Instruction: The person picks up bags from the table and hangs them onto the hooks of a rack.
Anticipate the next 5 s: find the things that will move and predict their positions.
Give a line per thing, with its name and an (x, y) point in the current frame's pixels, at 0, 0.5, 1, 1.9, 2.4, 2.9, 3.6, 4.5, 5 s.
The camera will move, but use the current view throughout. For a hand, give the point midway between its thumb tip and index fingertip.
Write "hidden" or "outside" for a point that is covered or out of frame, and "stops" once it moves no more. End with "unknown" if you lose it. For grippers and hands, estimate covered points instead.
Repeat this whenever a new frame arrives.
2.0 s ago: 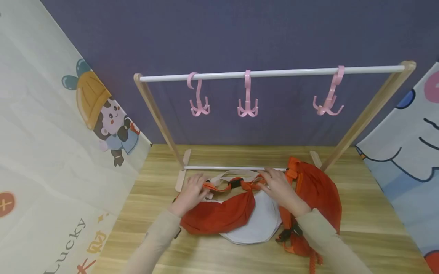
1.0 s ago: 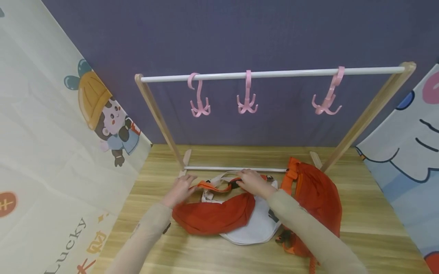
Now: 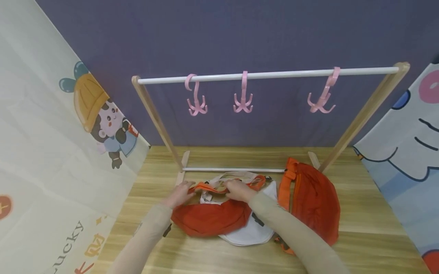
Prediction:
small orange waist bag: (211, 218) (210, 218) (210, 218) (210, 219) (212, 219) (214, 220) (217, 223) (217, 221) (213, 208)
left hand: (196, 190) (196, 191) (195, 193) (194, 193) (195, 190) (198, 187) (201, 182) (203, 176) (197, 164)
right hand: (227, 192) (224, 194) (222, 195) (222, 191) (223, 191) (223, 187) (227, 179) (232, 168) (229, 152)

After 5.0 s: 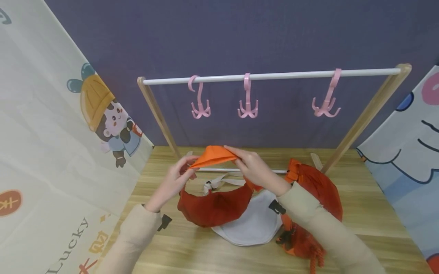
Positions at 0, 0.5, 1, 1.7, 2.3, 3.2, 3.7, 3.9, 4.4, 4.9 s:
small orange waist bag: (215, 207) (211, 195) (210, 183) (203, 163) (200, 158) (202, 162) (203, 164) (204, 166) (208, 165) (209, 162)
left hand: (199, 164) (195, 149) (189, 131) (178, 110) (177, 105) (181, 112) (183, 115) (183, 117) (187, 121) (189, 123)
right hand: (231, 152) (228, 137) (226, 123) (220, 104) (216, 99) (218, 106) (219, 109) (218, 110) (218, 112) (223, 117)

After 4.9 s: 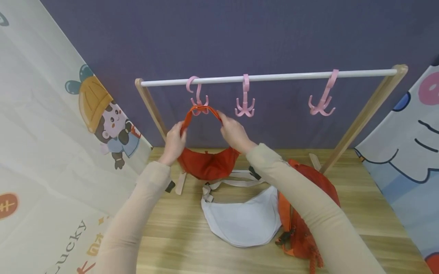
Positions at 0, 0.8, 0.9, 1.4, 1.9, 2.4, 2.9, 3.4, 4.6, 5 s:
left hand: (187, 124) (189, 132) (189, 132) (189, 139) (208, 160) (228, 177) (233, 186) (229, 185) (221, 186) (220, 186)
right hand: (221, 118) (222, 123) (222, 125) (235, 135) (249, 146) (256, 157) (260, 166) (261, 171) (260, 184) (258, 186)

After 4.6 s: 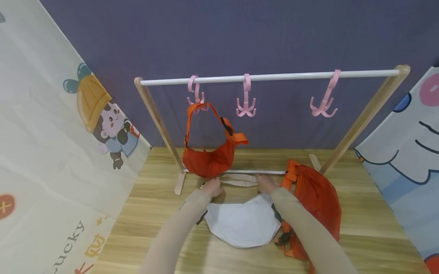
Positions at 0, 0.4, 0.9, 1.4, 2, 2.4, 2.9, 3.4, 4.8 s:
white waist bag: (243, 224) (242, 226) (242, 229) (242, 230) (241, 229) (241, 229) (241, 230) (242, 230) (240, 195)
left hand: (222, 186) (221, 187) (221, 190) (224, 191) (226, 189) (229, 189) (230, 188) (231, 186) (226, 160)
right hand: (260, 184) (258, 187) (258, 188) (257, 191) (258, 188) (257, 186) (250, 184) (253, 185) (258, 158)

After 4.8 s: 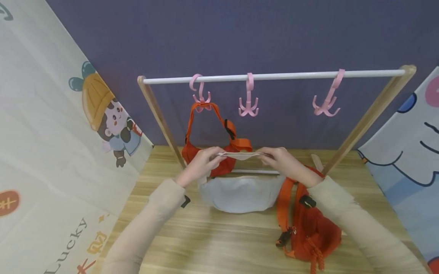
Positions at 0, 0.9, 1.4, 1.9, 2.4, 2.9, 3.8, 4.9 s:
white waist bag: (242, 194) (249, 170) (250, 162) (250, 160) (248, 160) (248, 164) stops
left hand: (228, 159) (232, 122) (232, 106) (232, 105) (232, 109) (230, 113) (234, 118) (238, 119)
right hand: (260, 158) (270, 120) (271, 105) (269, 104) (268, 106) (266, 109) (266, 114) (266, 117)

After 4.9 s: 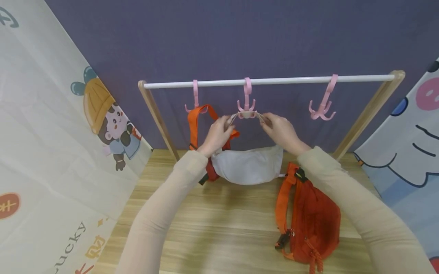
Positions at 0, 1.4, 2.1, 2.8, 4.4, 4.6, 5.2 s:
left hand: (236, 122) (243, 147) (259, 174) (273, 198) (280, 210) (282, 211) (285, 215)
right hand: (264, 120) (283, 140) (290, 167) (291, 182) (288, 190) stops

